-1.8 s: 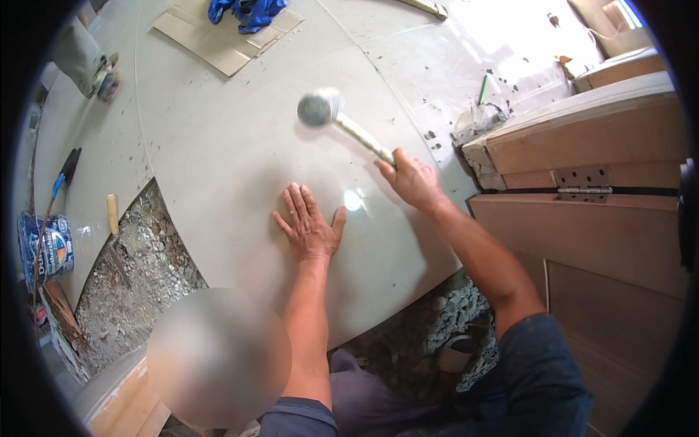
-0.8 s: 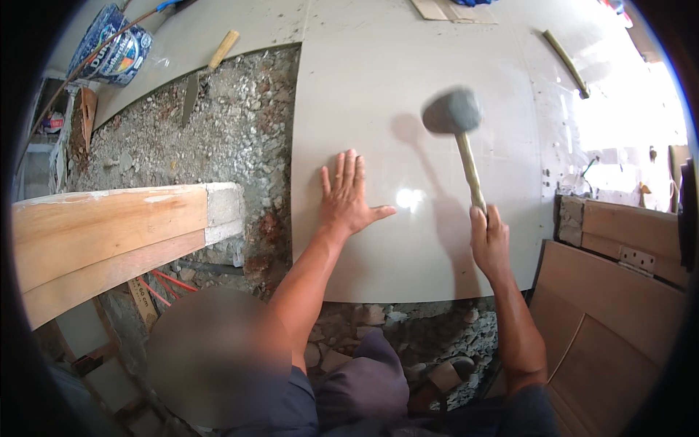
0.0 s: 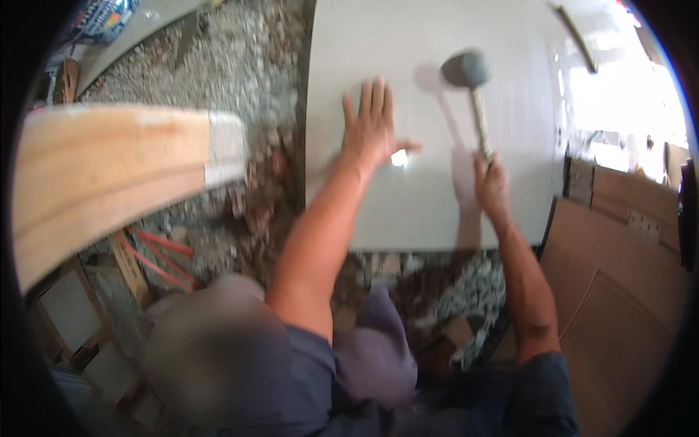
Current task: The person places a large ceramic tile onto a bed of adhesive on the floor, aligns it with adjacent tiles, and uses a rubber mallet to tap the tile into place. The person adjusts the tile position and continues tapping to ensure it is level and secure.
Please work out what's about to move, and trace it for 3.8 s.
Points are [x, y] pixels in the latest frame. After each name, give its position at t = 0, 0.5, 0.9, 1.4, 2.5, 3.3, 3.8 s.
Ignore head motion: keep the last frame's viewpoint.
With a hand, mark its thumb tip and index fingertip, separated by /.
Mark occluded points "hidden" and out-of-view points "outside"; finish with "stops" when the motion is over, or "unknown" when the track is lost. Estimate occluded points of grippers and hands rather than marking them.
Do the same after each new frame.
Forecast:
rubber mallet with wooden handle: [475, 96] [467, 205] [479, 178] [471, 198] [489, 198] [454, 179] [458, 147]
left hand: [418, 149]/[385, 86] [354, 187]/[361, 127] [355, 188]/[356, 127] [362, 163]/[322, 124] [328, 201]/[323, 137] [381, 141]/[356, 99] [393, 11]/outside
right hand: [479, 152]/[485, 162] [467, 248]/[474, 239] [476, 237]/[481, 239] [465, 245]/[469, 243] [466, 244]/[473, 242] [459, 230]/[466, 231] [460, 186]/[468, 190]

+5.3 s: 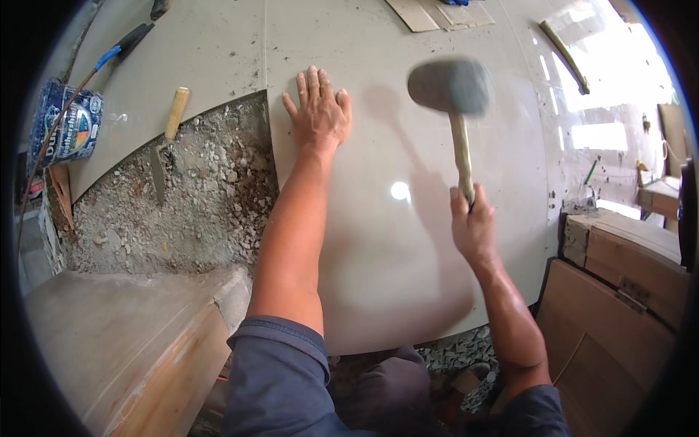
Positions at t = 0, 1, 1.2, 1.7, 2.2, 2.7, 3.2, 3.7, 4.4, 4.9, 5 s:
rubber mallet with wooden handle: [458, 122] [417, 98] [386, 109] [486, 214] [525, 212] [556, 194] [591, 228] [561, 164] [521, 241] [524, 235] [530, 237]
left hand: [340, 93]/[319, 72] [365, 197]/[333, 170] [365, 197]/[334, 169] [420, 191]/[393, 158] [447, 190]/[429, 154] [453, 157]/[429, 117] unknown
right hand: [449, 192]/[457, 203] [419, 186]/[430, 199] [407, 181]/[423, 198] [483, 269]/[488, 271] [515, 253]/[513, 261] [539, 231]/[534, 243] [550, 242]/[543, 245] [537, 213]/[533, 225] [500, 279]/[501, 283] [504, 282]/[500, 289] [509, 284]/[503, 291]

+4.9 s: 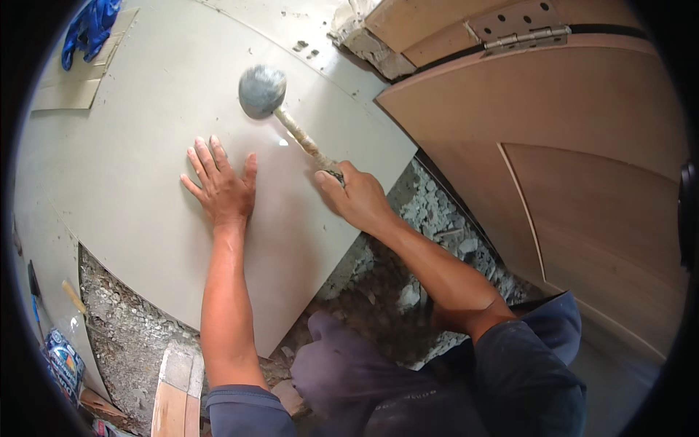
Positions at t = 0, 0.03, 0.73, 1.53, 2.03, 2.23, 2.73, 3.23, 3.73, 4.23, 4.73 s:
rubber mallet with wooden handle: [284, 117] [288, 113] [335, 155] [415, 139] [374, 139] [349, 198] [333, 227] [333, 227] [330, 226] [384, 164] [363, 144]
left hand: [252, 159]/[212, 140] [251, 157]/[211, 138] [250, 146]/[209, 127] [299, 177]/[253, 153] [304, 175]/[258, 148] [297, 173]/[257, 148] [286, 186]/[256, 160] [282, 237]/[258, 218] [279, 233]/[252, 213] [303, 219]/[268, 178] [303, 218]/[267, 176]
right hand: [319, 177]/[339, 181] [322, 177]/[340, 181] [360, 208]/[375, 210] [396, 205]/[396, 198] [384, 196]/[394, 189] [380, 233]/[393, 222] [428, 182]/[435, 174] [435, 188]/[440, 176] [370, 246]/[378, 228] [399, 233]/[402, 210] [382, 198]/[391, 193]

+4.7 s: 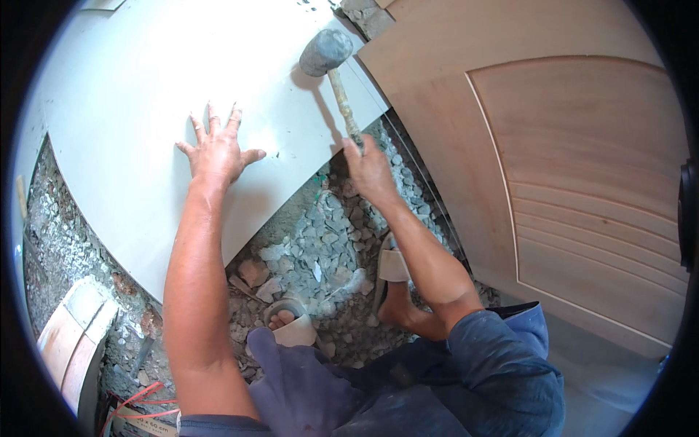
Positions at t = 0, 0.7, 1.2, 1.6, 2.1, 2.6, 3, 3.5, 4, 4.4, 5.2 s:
rubber mallet with wooden handle: [335, 81] [339, 46] outside [281, 11] [277, 25] outside outside [228, 15] outside [145, 25] [110, 40]
left hand: [258, 158]/[236, 107] [272, 152]/[246, 96] [258, 94]/[228, 61] [259, 90]/[228, 56] [166, 15]/[145, 16] [164, 11]/[140, 14] [167, 11]/[142, 13] [162, 23]/[136, 24] [148, 84]/[120, 84] [149, 81]/[121, 82] [150, 79]/[121, 78]
right hand: [345, 144]/[354, 151] [348, 118]/[353, 127] [328, 68]/[327, 76] [308, 65]/[319, 80] [301, 77]/[311, 83] [234, 6]/[251, 14] [252, 20]/[266, 29] [247, 58]/[264, 65] [200, 24]/[213, 38] [168, 43]/[192, 48] [129, 57]/[153, 59]

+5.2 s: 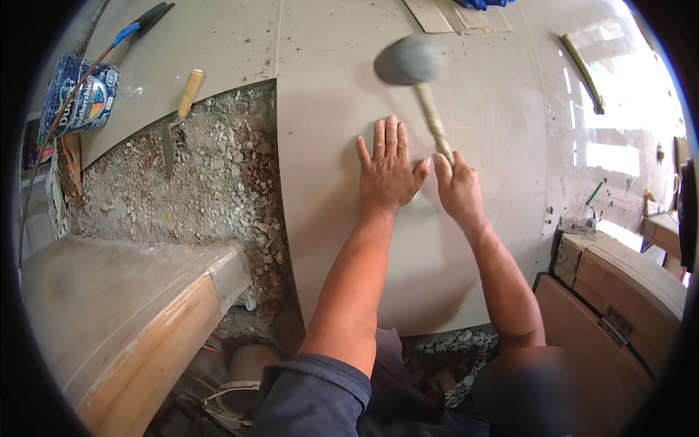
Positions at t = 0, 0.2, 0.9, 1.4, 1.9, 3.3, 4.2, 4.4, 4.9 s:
rubber mallet with wooden handle: [424, 94] [457, 109] [516, 168] [503, 140] [469, 204] [473, 175] [497, 298] [469, 302] [476, 313]
left hand: [423, 162]/[397, 124] [424, 161]/[397, 124] [421, 157]/[394, 120] [419, 158]/[393, 120] [417, 149]/[391, 113] [391, 245]/[361, 202] [379, 250]/[365, 199] [375, 262]/[371, 215] [358, 277]/[360, 232]
right hand: [436, 151]/[447, 170] [454, 163]/[459, 180] [502, 238]/[498, 246] [497, 205]/[497, 216] [467, 258]/[470, 266] [452, 237]/[452, 244] [467, 340]/[466, 332] [456, 337]/[458, 332] [443, 358]/[445, 351]

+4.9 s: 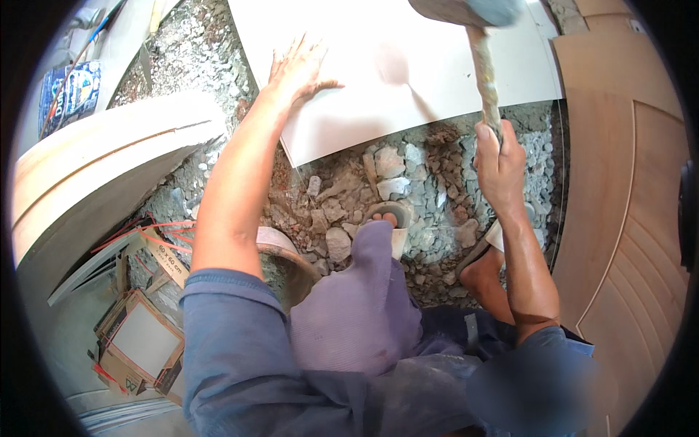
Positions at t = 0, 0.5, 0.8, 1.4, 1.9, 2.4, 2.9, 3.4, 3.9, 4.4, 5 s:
rubber mallet with wooden handle: [477, 36] [453, 34] [440, 49] [412, 79] [491, 53] [510, 147] [544, 178] [525, 158] [433, 85] [372, 38] [333, 27]
left hand: [339, 87]/[324, 39] [336, 95]/[327, 44] [331, 96]/[320, 47] [315, 96]/[308, 52] [379, 80]/[370, 29] [456, 79]/[451, 42] [540, 94]/[542, 69] [476, 78]/[479, 46] [307, 108]/[295, 63] [306, 109]/[290, 61] [309, 112]/[289, 58]
right hand: [478, 129]/[479, 130] [513, 103]/[517, 105] [480, 98]/[484, 91] [455, 130]/[468, 136] [507, 119]/[516, 130] [517, 184]/[520, 180] [541, 213]/[543, 208] [526, 203]/[525, 200] [452, 139]/[456, 120] [400, 109]/[415, 107] [367, 80]/[392, 82]

